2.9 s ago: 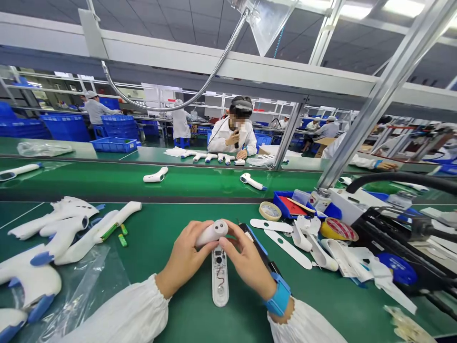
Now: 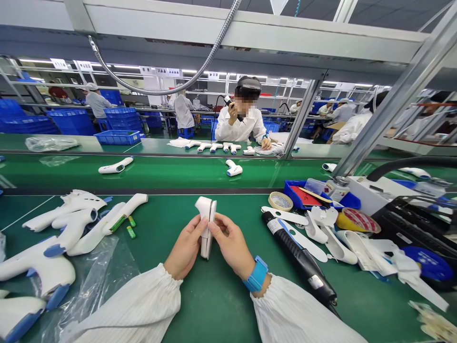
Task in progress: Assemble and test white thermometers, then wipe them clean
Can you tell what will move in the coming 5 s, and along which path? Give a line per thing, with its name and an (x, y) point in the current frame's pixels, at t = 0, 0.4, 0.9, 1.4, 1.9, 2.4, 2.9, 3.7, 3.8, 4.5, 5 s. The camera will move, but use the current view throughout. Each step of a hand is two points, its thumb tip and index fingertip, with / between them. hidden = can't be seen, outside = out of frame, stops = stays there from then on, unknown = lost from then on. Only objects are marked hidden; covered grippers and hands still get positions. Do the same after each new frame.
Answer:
white thermometer body: (205, 225) (210, 220) (232, 242) (222, 248) (214, 240) (228, 229) (229, 230) (210, 228) (211, 229) (215, 220) (216, 222)
white thermometer front panel with circuit board: (211, 229) (218, 221) (233, 243) (222, 249) (214, 241) (228, 229) (229, 230) hidden hidden (214, 220) (215, 222)
left hand: (207, 216)/(213, 210) (230, 240)/(223, 221) (235, 265)/(236, 251) (233, 247)/(232, 250) (215, 224)/(227, 233) (229, 249)/(229, 235) (230, 249)/(233, 240) (205, 219)/(217, 237) (206, 218)/(218, 236) (223, 235)/(219, 221) (225, 238)/(217, 217)
right hand: (210, 222)/(207, 212) (222, 213)/(216, 210) (248, 199)/(233, 217) (243, 196)/(225, 208) (238, 201)/(222, 201) (247, 202)/(225, 207) (245, 200)/(226, 214) (223, 214)/(209, 224) (222, 215)/(210, 225) (213, 220)/(208, 214) (212, 223)/(208, 217)

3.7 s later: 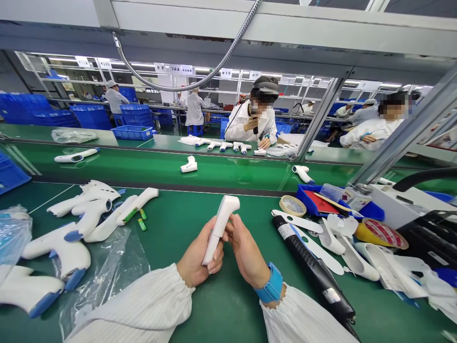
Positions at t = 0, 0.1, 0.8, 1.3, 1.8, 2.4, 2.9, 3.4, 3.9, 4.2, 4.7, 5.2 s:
black electric screwdriver: (312, 267) (312, 267) (312, 267) (312, 267) (312, 267) (308, 263) (411, 207) (330, 185) (349, 190) (348, 198) (318, 228) (323, 230)
white thermometer body: (220, 228) (221, 228) (225, 220) (226, 221) (224, 224) (224, 239) (219, 236) (214, 232) (213, 233) (212, 231) (210, 229) (209, 228)
left hand: (215, 217)/(227, 238) (216, 217)/(228, 236) (233, 235)/(229, 221) (235, 239)/(226, 216) (228, 239)/(225, 234) (232, 236)/(232, 242) (234, 236)/(229, 242) (229, 231)/(226, 237) (227, 231)/(226, 229) (230, 234)/(226, 230) (228, 231)/(224, 229) (229, 232)/(222, 229)
right hand: (234, 215)/(220, 223) (234, 216)/(220, 225) (224, 220)/(218, 213) (223, 222)/(218, 216) (218, 228)/(216, 221) (306, 254)/(288, 253) (377, 195)/(386, 184) (313, 176)/(322, 181) (325, 176)/(334, 180) (326, 185)/(335, 187) (302, 216)/(301, 214) (304, 218)/(303, 216)

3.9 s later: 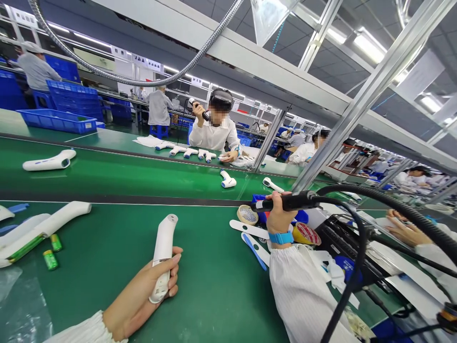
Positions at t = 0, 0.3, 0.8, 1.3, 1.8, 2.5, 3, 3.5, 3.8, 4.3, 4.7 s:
black electric screwdriver: (287, 202) (286, 211) (262, 245) (265, 247) (263, 246) (267, 254) (252, 264) (252, 263) (251, 263) (245, 263) (268, 267)
white thermometer body: (163, 257) (162, 255) (159, 253) (158, 251) (162, 251) (170, 258) (172, 260) (172, 261) (173, 261) (173, 264) (160, 252)
left hand: (180, 252)/(180, 249) (183, 256)/(180, 250) (182, 252)/(177, 251) (182, 253)/(175, 251) (184, 254)/(179, 252) (172, 238)/(184, 258) (176, 242)/(187, 268) (176, 240)/(189, 270) (178, 242)/(189, 270) (182, 245)/(192, 269) (168, 232)/(173, 253)
right hand: (271, 190)/(278, 193) (271, 200)/(278, 201) (251, 233)/(251, 230) (253, 236)/(253, 232) (251, 235)/(250, 230) (252, 244)/(250, 237) (230, 258)/(235, 246) (231, 256)/(236, 247) (230, 257)/(235, 248) (223, 258)/(228, 251) (245, 258)/(247, 248)

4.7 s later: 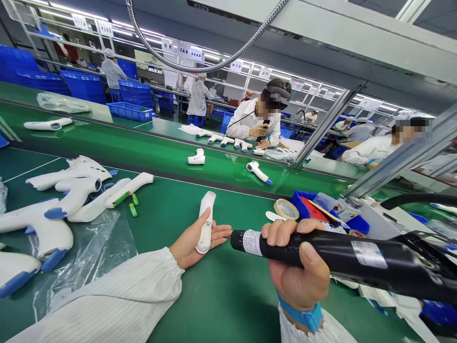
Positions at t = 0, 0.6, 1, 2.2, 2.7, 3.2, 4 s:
black electric screwdriver: (334, 256) (324, 252) (327, 250) (301, 248) (290, 248) (335, 271) (275, 274)
white thermometer body: (206, 222) (208, 223) (206, 221) (205, 221) (205, 222) (207, 216) (217, 218)
left hand: (212, 208)/(216, 225) (220, 217)/(220, 227) (223, 230)/(218, 227) (218, 215)/(214, 227) (218, 214)/(213, 228) (218, 222)/(216, 217) (224, 237)/(217, 217)
right hand: (303, 242)/(303, 233) (295, 238)/(298, 232) (300, 237)/(302, 231) (281, 240)/(282, 233) (270, 241)/(273, 237) (293, 260)/(298, 242) (292, 261)/(267, 256)

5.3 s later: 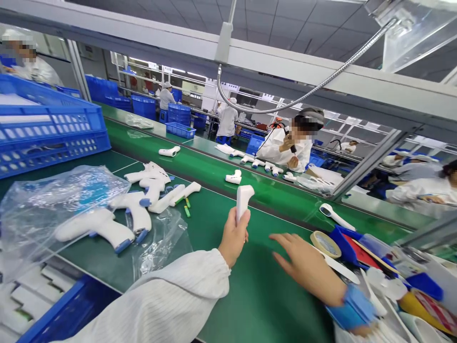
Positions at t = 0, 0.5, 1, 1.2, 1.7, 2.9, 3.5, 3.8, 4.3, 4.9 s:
white thermometer body: (243, 205) (243, 191) (263, 209) (262, 213) (248, 222) (250, 219) (253, 221) (249, 222) (254, 225) (259, 225)
green battery: (188, 202) hidden hidden hidden (270, 245) (246, 234) (249, 237) (247, 232) (251, 237) hidden
green battery: (187, 211) hidden hidden hidden (273, 257) hidden hidden (269, 248) (266, 236) (253, 244)
left hand: (248, 211)/(248, 216) (246, 201)/(238, 190) (262, 223)/(258, 206) (260, 224)/(257, 214) (254, 218)/(251, 222) (251, 215)/(255, 224) (252, 217)/(258, 224) (266, 232)/(256, 225) (269, 237)/(259, 227) (261, 225)/(263, 223)
right hand: (277, 251)/(268, 239) (185, 201)/(188, 199) unknown

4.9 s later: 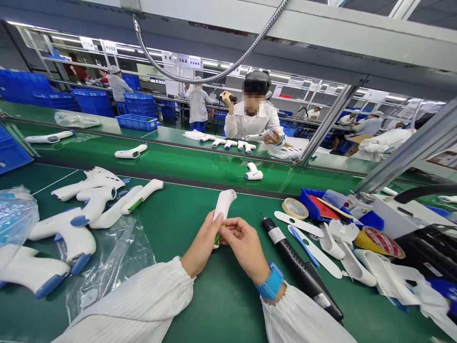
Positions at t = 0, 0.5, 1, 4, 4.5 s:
left hand: (222, 213)/(227, 209) (224, 216)/(222, 207) (220, 226)/(227, 206) unknown
right hand: (219, 227)/(222, 225) (220, 227)/(227, 219) (233, 215)/(227, 211) unknown

